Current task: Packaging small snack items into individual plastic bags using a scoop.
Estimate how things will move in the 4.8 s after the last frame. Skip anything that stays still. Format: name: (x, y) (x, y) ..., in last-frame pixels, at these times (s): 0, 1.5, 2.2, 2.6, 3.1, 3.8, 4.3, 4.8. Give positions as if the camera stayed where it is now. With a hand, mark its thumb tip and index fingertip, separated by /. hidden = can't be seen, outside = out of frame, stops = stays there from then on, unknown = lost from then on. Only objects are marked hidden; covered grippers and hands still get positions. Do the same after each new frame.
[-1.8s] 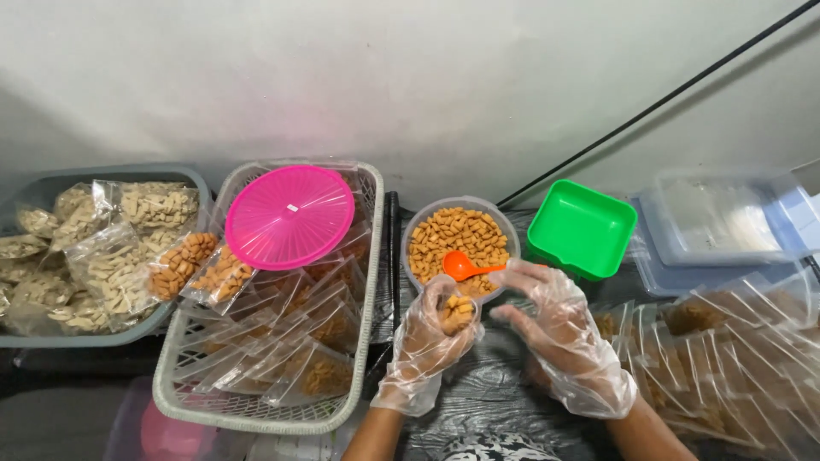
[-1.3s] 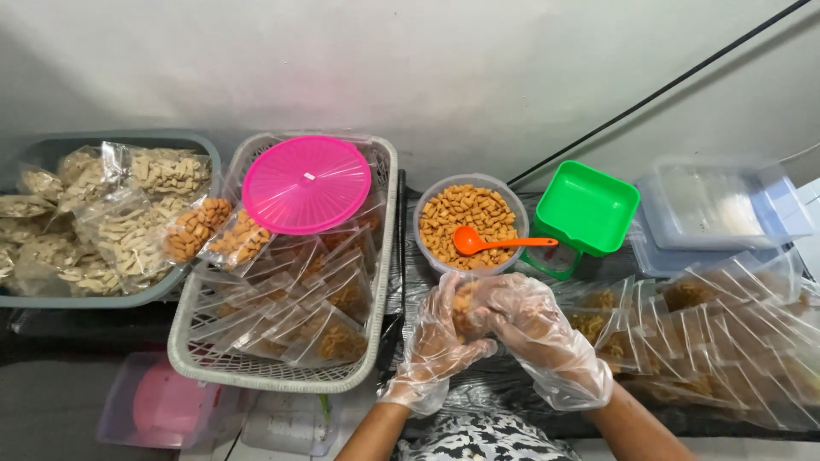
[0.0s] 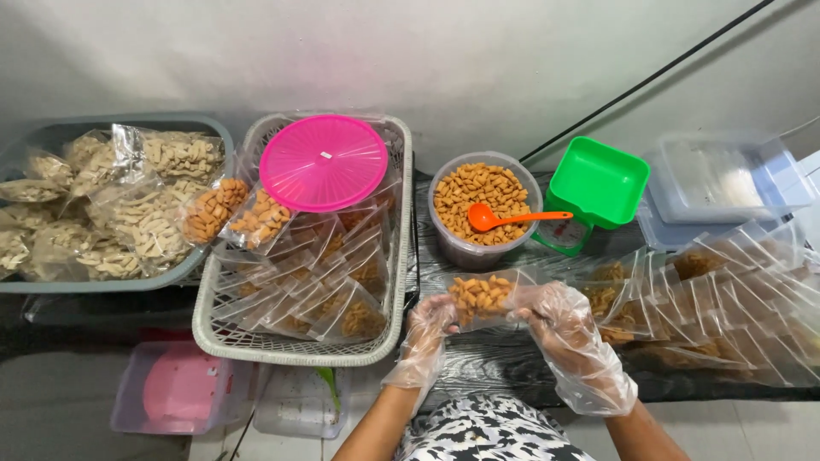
orange plastic scoop: (500, 220) (500, 220) (500, 220) (497, 222) (481, 202) (494, 215) (474, 206) (503, 220)
small clear bag of orange snacks: (483, 298) (501, 302) (481, 288) (459, 281) stops
left hand: (454, 312)/(450, 296) (495, 344)/(457, 277) (509, 299)/(480, 270) (487, 281)/(448, 248) (487, 274)/(446, 235) (483, 270)/(446, 235) stops
right hand: (506, 305)/(520, 308) (530, 294)/(533, 296) (510, 291)/(504, 265) (530, 228)/(541, 224) (489, 207)/(482, 202) (517, 229)/(504, 220) (493, 230)/(480, 211) (527, 229)/(515, 224)

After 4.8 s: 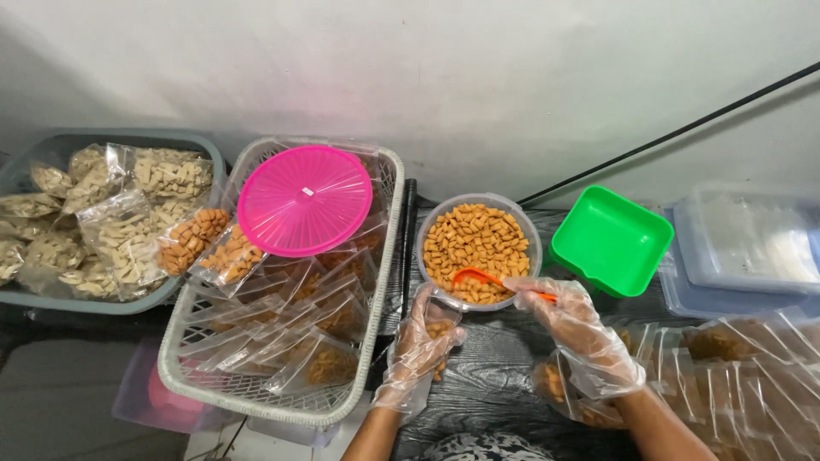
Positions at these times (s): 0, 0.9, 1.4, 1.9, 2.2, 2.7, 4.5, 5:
orange plastic scoop: (492, 280) (471, 275) (503, 251) (499, 283) (483, 280) (487, 289) (483, 285) (502, 293)
right hand: (516, 295)/(506, 284) (504, 301)/(490, 284) (519, 291)/(509, 269) (525, 325)/(512, 300) (526, 341)/(502, 308) (517, 305)/(502, 298) (509, 307)/(519, 287) (567, 306)/(520, 309)

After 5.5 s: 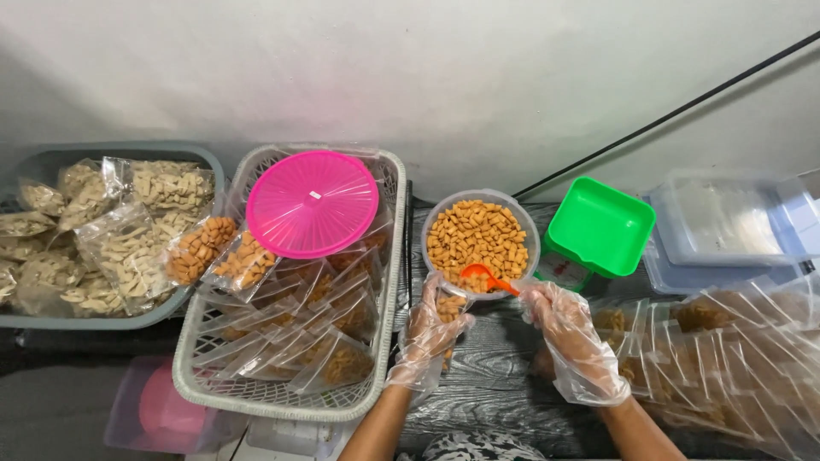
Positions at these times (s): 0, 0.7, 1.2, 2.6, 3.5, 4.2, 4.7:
orange plastic scoop: (493, 280) (485, 264) (498, 248) (487, 255) stops
small clear bag of orange snacks: (448, 323) (453, 317) (452, 316) (477, 350) (494, 335) (563, 295) (623, 213)
left hand: (476, 316)/(443, 271) (477, 312)/(443, 271) (474, 316)/(441, 273) (484, 382)/(493, 338) (481, 366)/(478, 331) (502, 329)/(498, 305) (602, 220)/(589, 185)
right hand: (530, 291)/(524, 299) (533, 287)/(520, 285) (535, 278)/(523, 268) (511, 351)/(506, 356) (527, 324)/(521, 320) (606, 290)/(603, 290) (648, 189)/(650, 199)

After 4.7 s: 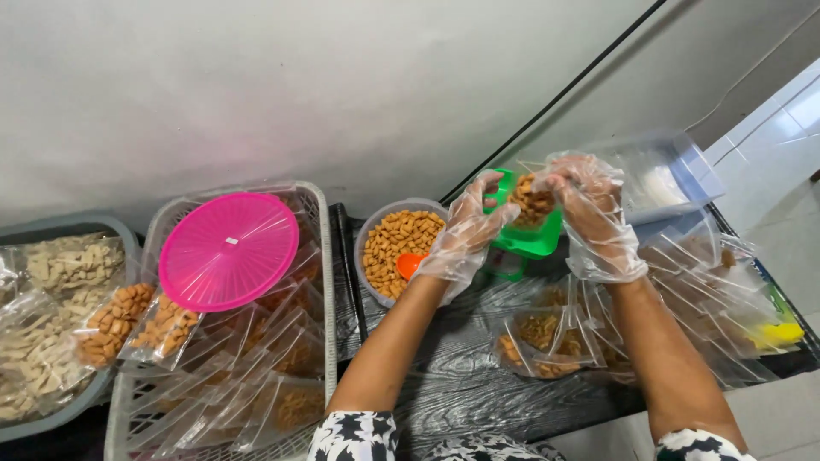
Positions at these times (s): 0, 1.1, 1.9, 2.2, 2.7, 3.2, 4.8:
small clear bag of orange snacks: (530, 200) (522, 201) (513, 259) (502, 292) (502, 294) (507, 294) (513, 314)
left hand: (515, 209)/(499, 178) (514, 207)/(504, 169) (518, 242)/(515, 227) (495, 266)/(495, 266) (498, 274)/(498, 276) (498, 282)/(497, 281) (479, 334)/(480, 330)
right hand: (544, 174)/(549, 182) (539, 201)/(548, 181) (536, 242)/(532, 239) (520, 273)/(516, 274) (520, 277)/(514, 276) (520, 298)/(521, 283) (671, 176)/(676, 180)

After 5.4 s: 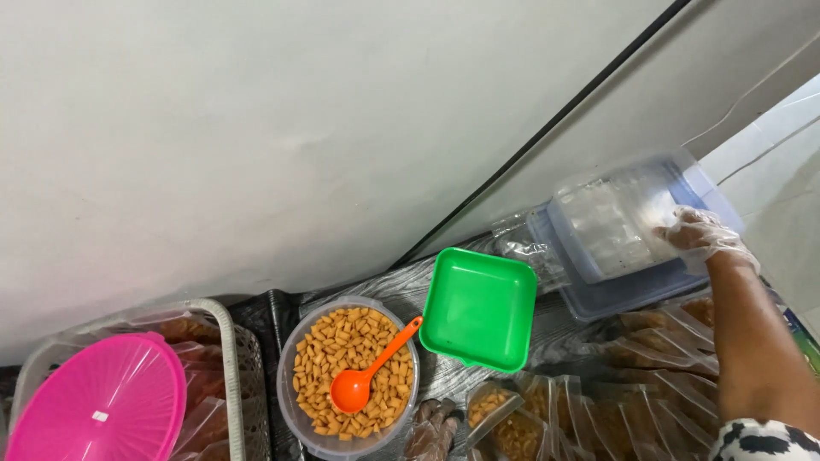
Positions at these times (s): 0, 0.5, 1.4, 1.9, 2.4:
empty clear plastic bag: hidden hidden (648, 257) outside outside
left hand: (452, 420)/(456, 405) (450, 418)/(453, 404) (414, 453)/(416, 427) (390, 429)/(406, 438) outside
right hand: (655, 228)/(677, 212) (667, 224)/(673, 220) (686, 247)/(669, 251) outside outside

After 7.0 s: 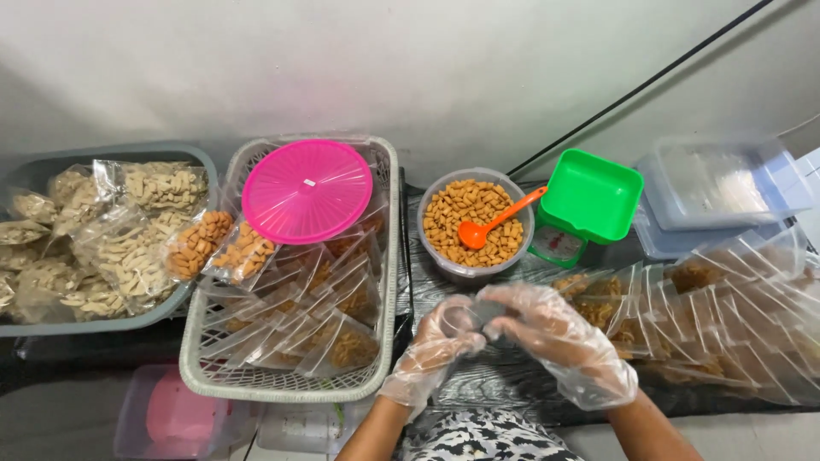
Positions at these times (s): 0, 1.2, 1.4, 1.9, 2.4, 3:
orange plastic scoop: (489, 225) (471, 182) (493, 193) (492, 229) (490, 226) (475, 234)
empty clear plastic bag: (471, 323) (444, 285) (446, 286) (450, 285) stops
left hand: (482, 334)/(474, 304) (478, 280)/(445, 249) (479, 279)/(446, 248) (484, 277)/(448, 247) (481, 274)/(447, 247) (476, 273)/(442, 246)
right hand: (487, 321)/(472, 293) (502, 202)/(498, 194) (506, 213)/(507, 214) (509, 247)/(517, 259) (506, 247)/(519, 252) (512, 265)/(511, 257)

